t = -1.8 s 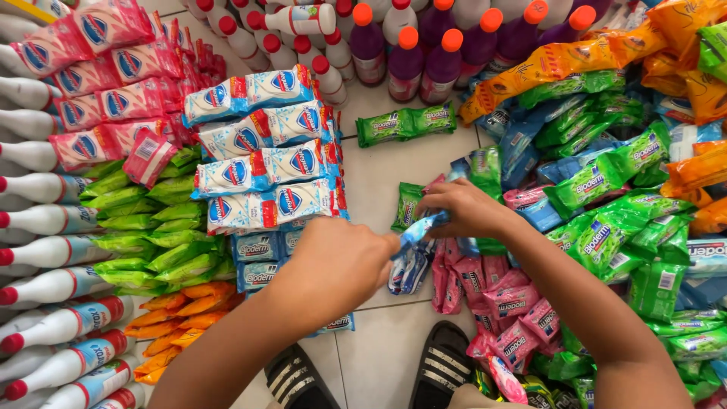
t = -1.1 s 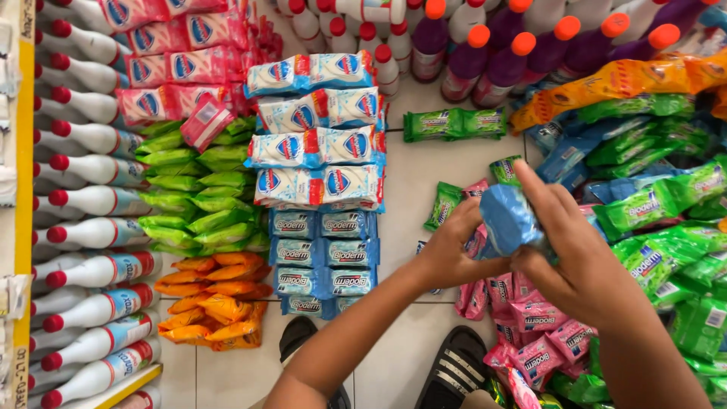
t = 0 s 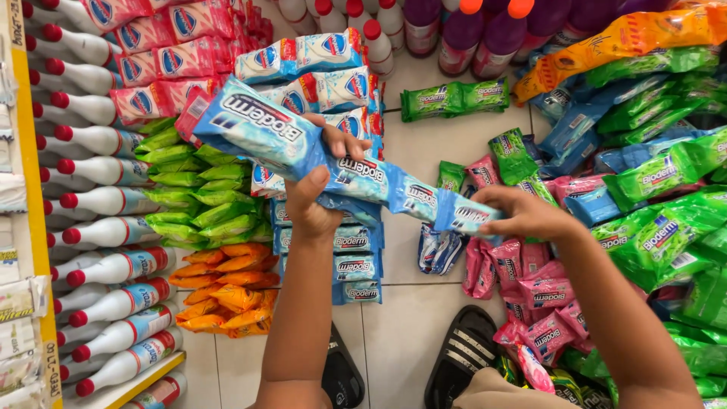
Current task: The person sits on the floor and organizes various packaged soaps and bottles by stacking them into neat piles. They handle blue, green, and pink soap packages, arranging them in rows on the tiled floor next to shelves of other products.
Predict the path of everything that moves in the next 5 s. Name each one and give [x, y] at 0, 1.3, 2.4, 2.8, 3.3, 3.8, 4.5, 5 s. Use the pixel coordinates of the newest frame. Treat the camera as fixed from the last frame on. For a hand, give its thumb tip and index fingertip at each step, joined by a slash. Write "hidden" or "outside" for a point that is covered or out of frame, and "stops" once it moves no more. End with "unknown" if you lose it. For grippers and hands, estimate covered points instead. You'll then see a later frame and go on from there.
blue Bioderm soap strip: [352, 173] [371, 276] [346, 292] [353, 291] [357, 290] [360, 289] [329, 284] [329, 284]
green Bioderm soap strip: [519, 165] [519, 165] [519, 165] [519, 165] [519, 165] [519, 165] [519, 165] [574, 181]
left hand: [324, 176]/[322, 123] [349, 320]/[372, 243] [324, 302]/[323, 286] [329, 298]/[312, 272] [325, 293]/[314, 275] [324, 291]/[313, 273] [346, 302]/[353, 269] [560, 157]/[549, 144]

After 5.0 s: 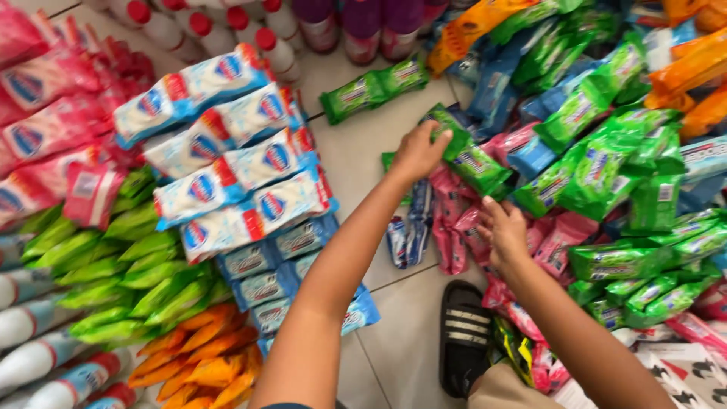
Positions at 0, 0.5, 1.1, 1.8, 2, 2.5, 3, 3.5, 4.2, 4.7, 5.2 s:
green Bioderm soap strip: [468, 153] [466, 161] [418, 141] [368, 117] stops
green Bioderm soap strip: [593, 91] [593, 91] [593, 91] [593, 91] [593, 91] [593, 91] [560, 111] [591, 106] [389, 238] [364, 302] [295, 280]
left hand: [448, 136]/[436, 125] [450, 135]/[423, 122] [376, 139]/[366, 138] [336, 129]/[326, 130] [338, 131]/[325, 134] [363, 154]/[337, 154] [520, 138]/[502, 132] [547, 116]/[538, 122] [332, 192]/[337, 196] [386, 248]/[363, 207] [389, 228]/[370, 187]
right hand: [486, 201]/[492, 198] [478, 187]/[484, 192] [456, 142]/[460, 140] [409, 108]/[412, 101] [409, 111]/[417, 100] [425, 118]/[437, 91] [598, 88]/[587, 57] [576, 88]/[587, 61] [482, 185]/[482, 110] [460, 255]/[463, 193] [384, 221]/[374, 170]

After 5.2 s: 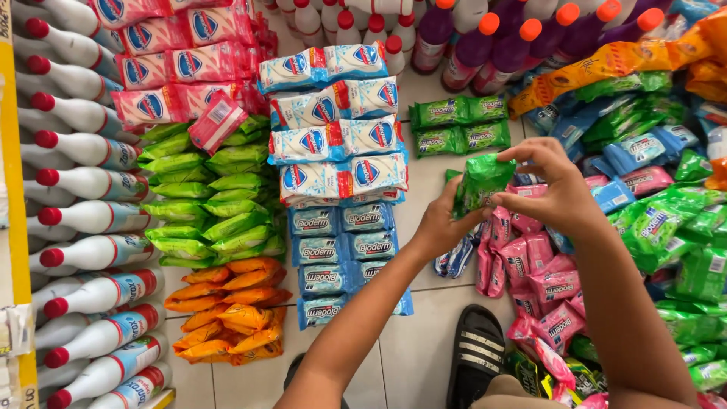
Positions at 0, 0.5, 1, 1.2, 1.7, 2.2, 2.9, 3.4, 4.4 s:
green Bioderm soap strip: [483, 184] [506, 177] [466, 139] [457, 135] [452, 127] [440, 154] stops
single green soap pack: [452, 177] [452, 177] [452, 177] [452, 177] [452, 177] [456, 164] [460, 112] [461, 92] [370, 230]
blue Bioderm soap strip: [574, 123] [574, 123] [574, 123] [574, 123] [574, 123] [574, 123] [574, 123] [574, 123] [543, 136]
left hand: [490, 213]/[477, 176] [500, 215]/[500, 202] [435, 147]/[427, 145] [424, 137]/[418, 140] [421, 130]/[400, 132] [458, 192]/[434, 183] [427, 138]/[419, 135] [426, 126]/[415, 116] [545, 157]/[522, 145]
right hand: [498, 199]/[504, 152] [526, 152]/[523, 132] [509, 125]/[508, 128] [499, 117]/[497, 122] [495, 105]/[498, 110] [473, 146]/[471, 141] [477, 115]/[480, 111] [469, 111]/[465, 104] [553, 132]/[562, 122]

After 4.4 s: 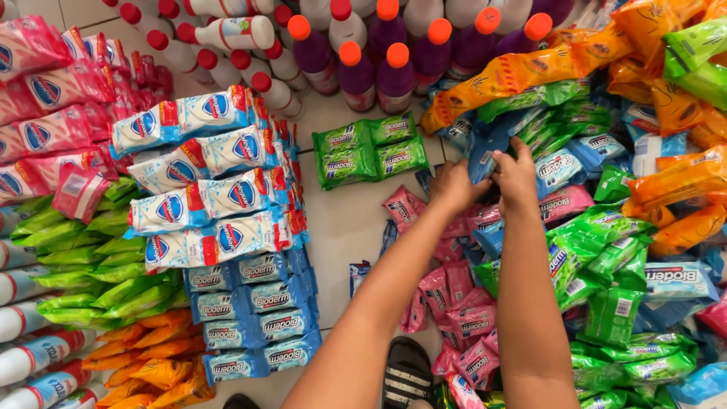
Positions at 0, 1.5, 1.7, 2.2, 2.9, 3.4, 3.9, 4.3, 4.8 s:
blue Bioderm soap strip: [488, 153] [473, 288] [478, 375] [446, 387] [212, 363] [182, 349] [306, 359] [305, 389] [318, 365]
left hand: [490, 182]/[466, 165] [428, 377]/[425, 330] [398, 333]/[383, 273] [340, 375]/[368, 305] outside outside outside/[233, 378] outside/[260, 391] [320, 402]/[278, 347]
right hand: [498, 150]/[511, 134] [486, 347]/[502, 303] outside/[473, 398] outside outside/[325, 349] [374, 355]/[359, 326] [324, 391]/[317, 358] outside/[273, 394] outside/[287, 356]

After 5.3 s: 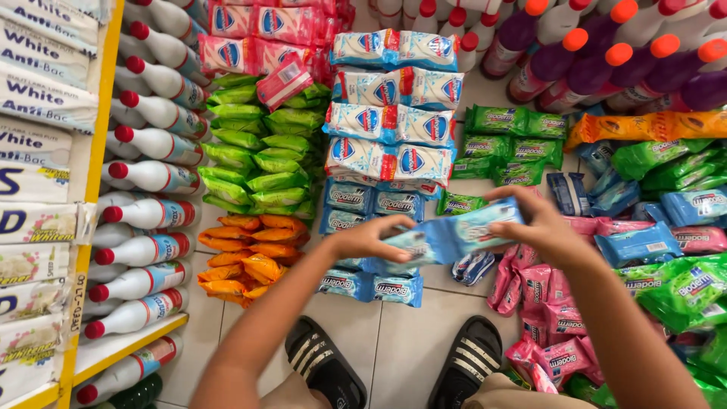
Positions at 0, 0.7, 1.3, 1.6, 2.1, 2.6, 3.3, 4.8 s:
blue Bioderm soap strip: [449, 237] [377, 199] [379, 197] [379, 194] [369, 194] stops
blue Bioderm soap strip: [616, 199] [616, 199] [616, 199] [616, 199] [616, 199] [616, 199] [606, 177] [588, 206]
left hand: [405, 260]/[417, 228] [340, 194]/[324, 170] [341, 190]/[317, 165] [344, 186]/[310, 158] [493, 281]/[500, 251] [518, 226]/[513, 209] [554, 209]/[555, 188] [557, 280]/[551, 234]
right hand: [491, 229]/[487, 201] [427, 208]/[427, 200] [421, 212]/[423, 203] [431, 216]/[435, 199] [530, 199]/[543, 186] [520, 224]/[544, 209] [581, 187]/[614, 173] [558, 219]/[554, 224]

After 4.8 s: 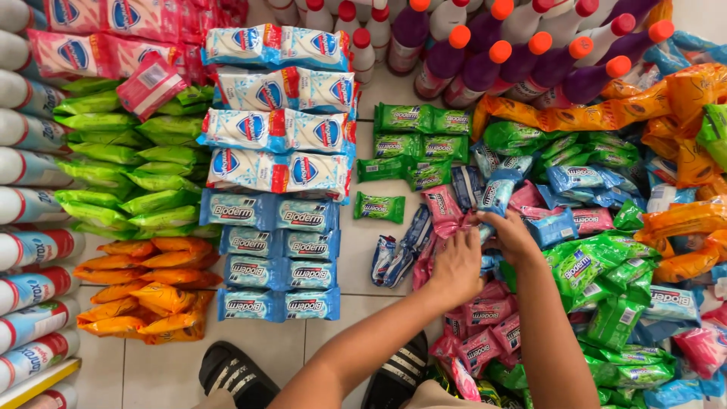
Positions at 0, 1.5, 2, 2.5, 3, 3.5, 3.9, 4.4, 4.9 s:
blue Bioderm soap strip: [495, 202] [267, 327] [251, 315] [239, 356] hidden [115, 365] [225, 305] [289, 307] [272, 317]
left hand: [480, 275]/[470, 230] [381, 301]/[421, 225] [339, 260]/[411, 242] [376, 333]/[389, 247] [239, 297]/[286, 239] [113, 280]/[162, 229] [278, 271]/[268, 223] [427, 264]/[390, 223] [429, 276]/[401, 237]
right hand: [478, 213]/[476, 217] [445, 300]/[412, 301] [424, 267]/[415, 270] [427, 282]/[410, 270] [405, 324]/[374, 287] [394, 301]/[378, 283] [450, 230]/[443, 219] [431, 251]/[424, 209] [382, 284]/[410, 219]

